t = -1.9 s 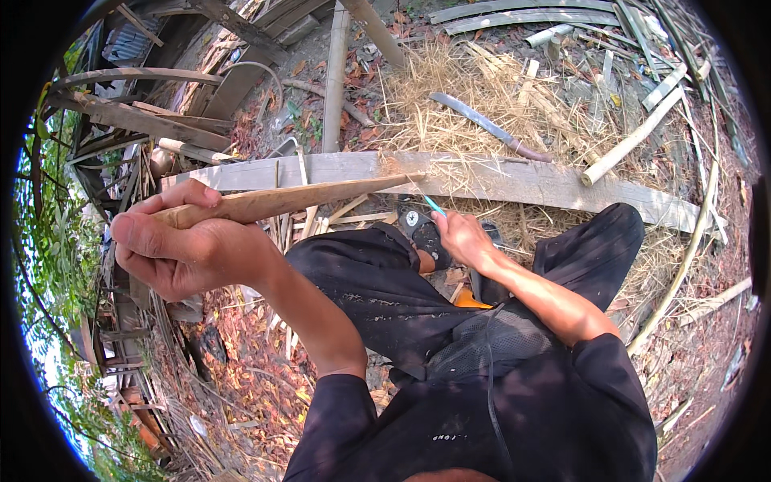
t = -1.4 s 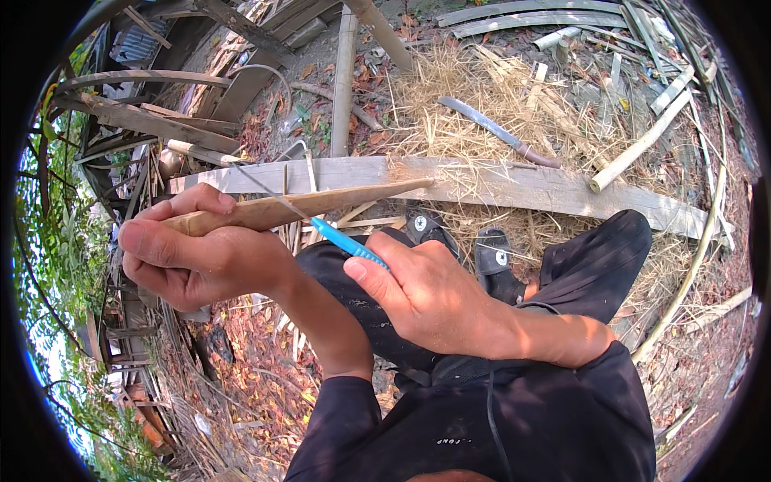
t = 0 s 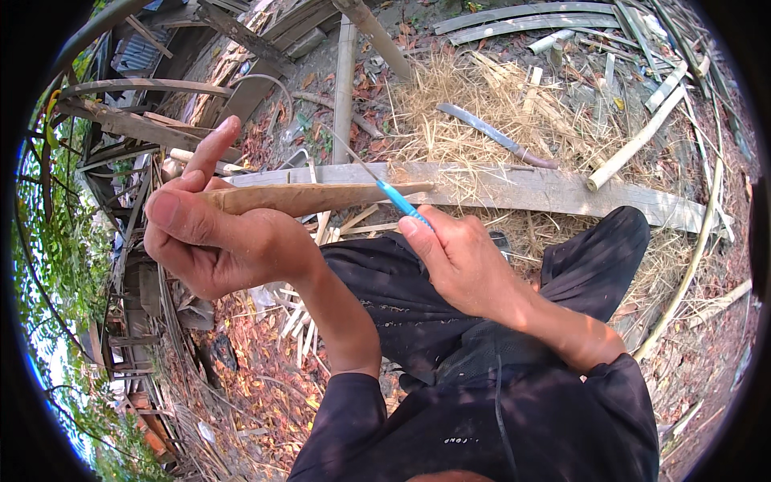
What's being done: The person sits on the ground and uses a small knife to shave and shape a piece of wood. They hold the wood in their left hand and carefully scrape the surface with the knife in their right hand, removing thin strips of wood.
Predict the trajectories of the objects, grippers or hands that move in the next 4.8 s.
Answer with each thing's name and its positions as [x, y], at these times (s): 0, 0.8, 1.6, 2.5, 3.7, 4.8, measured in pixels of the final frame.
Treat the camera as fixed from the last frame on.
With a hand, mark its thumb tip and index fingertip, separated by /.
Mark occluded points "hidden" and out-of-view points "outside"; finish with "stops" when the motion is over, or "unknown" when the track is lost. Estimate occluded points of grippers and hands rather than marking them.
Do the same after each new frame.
long flat wooden stick: [313, 198] [286, 208] [267, 226] [307, 210] [311, 192] [310, 205]
small blue-handled knife: [382, 184] [287, 206] [320, 205] [445, 218] [458, 210] [444, 197]
left hand: [143, 209]/[186, 184] [132, 234]/[175, 196] [144, 235]/[184, 169] [150, 230]/[180, 183] [125, 241]/[152, 199] [131, 258]/[154, 212]
right hand: [410, 224]/[425, 246] [332, 267]/[352, 270] [371, 252]/[392, 280] [443, 230]/[453, 247] [455, 214]/[464, 234] [447, 204]/[458, 221]

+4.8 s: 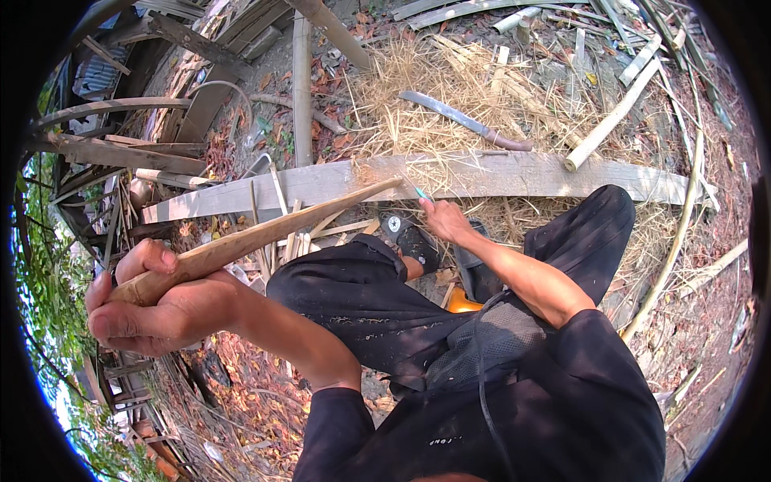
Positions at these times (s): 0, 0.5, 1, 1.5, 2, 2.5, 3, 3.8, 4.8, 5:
long flat wooden stick: [263, 234] [242, 245] [230, 263] [234, 278] [233, 248] [237, 265] [239, 258] [276, 238] stops
small blue-handled knife: [418, 190] [374, 178] [336, 220] [359, 190] [377, 201] [377, 195] [365, 189] [419, 189] [373, 191] [425, 186]
left hand: [89, 329]/[102, 270] [96, 333]/[107, 280] [98, 324]/[110, 283] [106, 319]/[123, 277] [92, 278]/[112, 249] [100, 291]/[119, 258] [97, 278]/[114, 248] [98, 308]/[111, 267] [92, 331]/[109, 290] [97, 339]/[110, 296]
right hand: [421, 198]/[435, 213] [389, 197]/[411, 223] [362, 229]/[382, 237] [380, 219]/[396, 239] [391, 217]/[409, 236] [389, 209]/[413, 231] [379, 202]/[404, 225] [423, 202]/[435, 209] [386, 205]/[397, 211] [420, 195]/[430, 202]

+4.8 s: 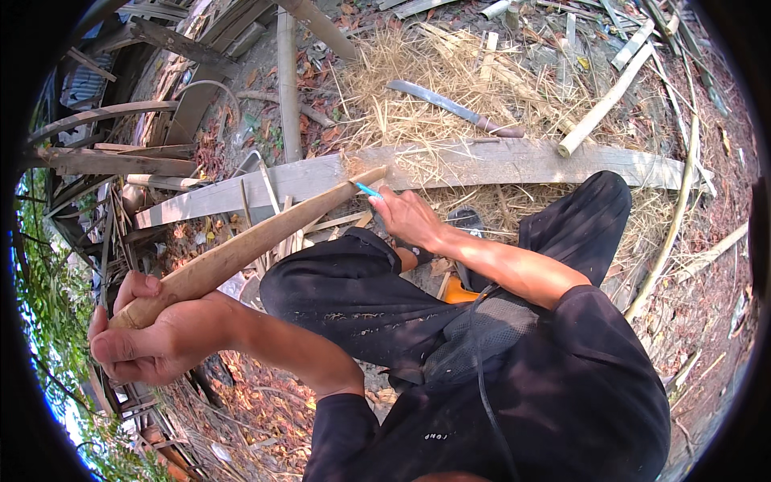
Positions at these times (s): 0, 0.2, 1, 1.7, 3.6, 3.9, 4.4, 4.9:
long flat wooden stick: [255, 241] [254, 241] [245, 255] [209, 274] [258, 271] [248, 272] [240, 254] [236, 251]
small blue-handled knife: [360, 186] [413, 177] [374, 184] [404, 182] [386, 177] [400, 174] [388, 169] [404, 181]
left hand: [88, 353]/[101, 309] [93, 360]/[102, 315] [92, 343]/[100, 303] [96, 332]/[105, 285] [127, 295]/[128, 323] [128, 296]/[132, 324] [102, 291]/[121, 318] [105, 294]/[120, 322]
right hand: [374, 199]/[385, 204] [409, 186]/[419, 193] [384, 200]/[395, 204] [407, 187]/[420, 194] [390, 189]/[403, 193] [403, 185]/[418, 190] [397, 178]/[412, 188] [407, 189]/[422, 200]

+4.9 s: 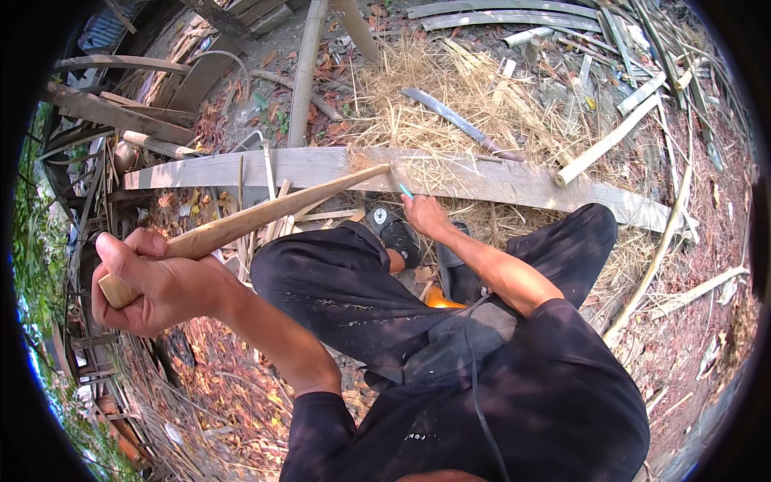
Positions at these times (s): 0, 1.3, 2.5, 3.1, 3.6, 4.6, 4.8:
long flat wooden stick: [253, 218] [258, 226] [271, 216] [258, 218] [257, 213] [235, 266] [254, 244]
small blue-handled knife: [402, 188] [404, 183] [402, 177] [384, 190] [331, 204] [288, 219] [403, 197]
left hand: [101, 236]/[110, 273] [103, 247]/[112, 285] [112, 228]/[114, 269] [95, 238]/[108, 276] [103, 229]/[109, 268] [124, 257]/[137, 229] [116, 231]/[136, 214]
right hand: [405, 196]/[417, 208] [406, 190]/[418, 204] [405, 182]/[415, 202] [392, 198]/[406, 212] [351, 231]/[362, 238] [325, 272]/[340, 259] [406, 210]/[417, 215]

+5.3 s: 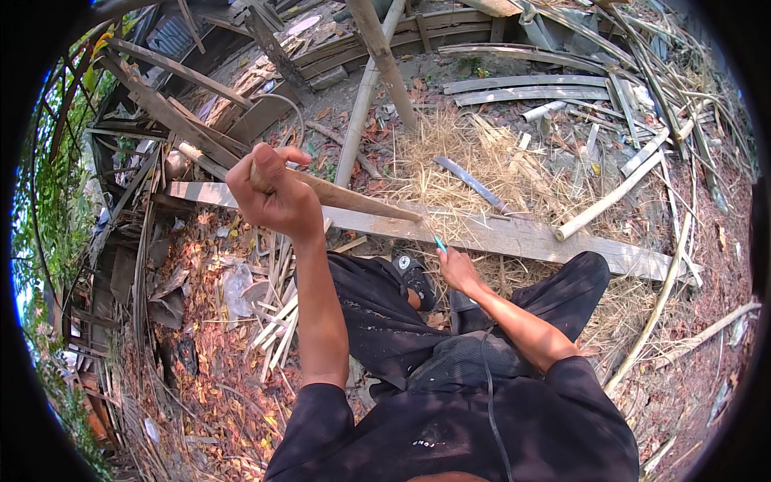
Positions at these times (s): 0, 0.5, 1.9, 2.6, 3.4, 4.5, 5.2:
long flat wooden stick: [337, 196] [347, 186] [331, 202] [336, 201] [339, 200] [360, 200] [354, 199]
small blue-handled knife: [437, 240] [406, 214] [402, 221] [401, 222] [411, 218] [431, 234] [433, 228]
left hand: [266, 149]/[264, 153] [269, 121]/[271, 137] [227, 156]/[232, 172] [232, 150]/[235, 167] [232, 151]/[230, 170] [253, 145]/[249, 162] [238, 152]/[226, 171]
right hand: [434, 249]/[441, 256] [410, 229]/[418, 240] [409, 231]/[414, 248] [409, 232]/[412, 249] [416, 226]/[422, 242] [435, 235]/[442, 245] [432, 235]/[439, 247]

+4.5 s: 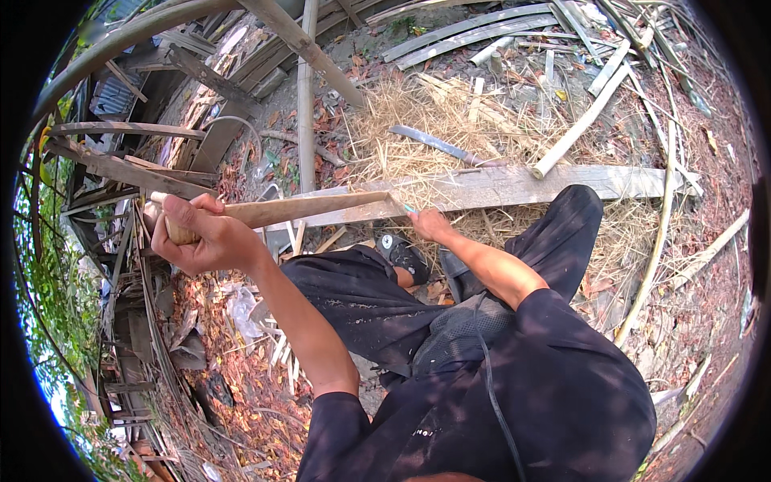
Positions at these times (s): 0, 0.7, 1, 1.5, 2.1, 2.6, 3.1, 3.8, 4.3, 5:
long flat wooden stick: [287, 210] [292, 206] [281, 218] [280, 223] [280, 224] [284, 218] [284, 222] [284, 224] [291, 246] [271, 245]
small blue-handled knife: [406, 207] [407, 201] [377, 201] [389, 204] [380, 199] [401, 203] [385, 201] [401, 196] [389, 206] [373, 201]
left hand: [168, 199]/[175, 212] [163, 208]/[165, 225] [153, 229]/[156, 245] [153, 235]/[162, 252] [156, 234]/[163, 244] [155, 240]/[164, 247] [156, 245]/[168, 245] [160, 252]/[173, 253] [178, 299]/[190, 275] [158, 282]/[169, 286]
right hand: [410, 208]/[421, 215] [407, 209]/[418, 218] [380, 210]/[392, 224] [392, 210]/[403, 225] [384, 205]/[399, 216] [404, 208]/[417, 215] [389, 204]/[404, 219] [401, 200]/[412, 208] [391, 209]/[405, 219] [378, 210]/[393, 226]

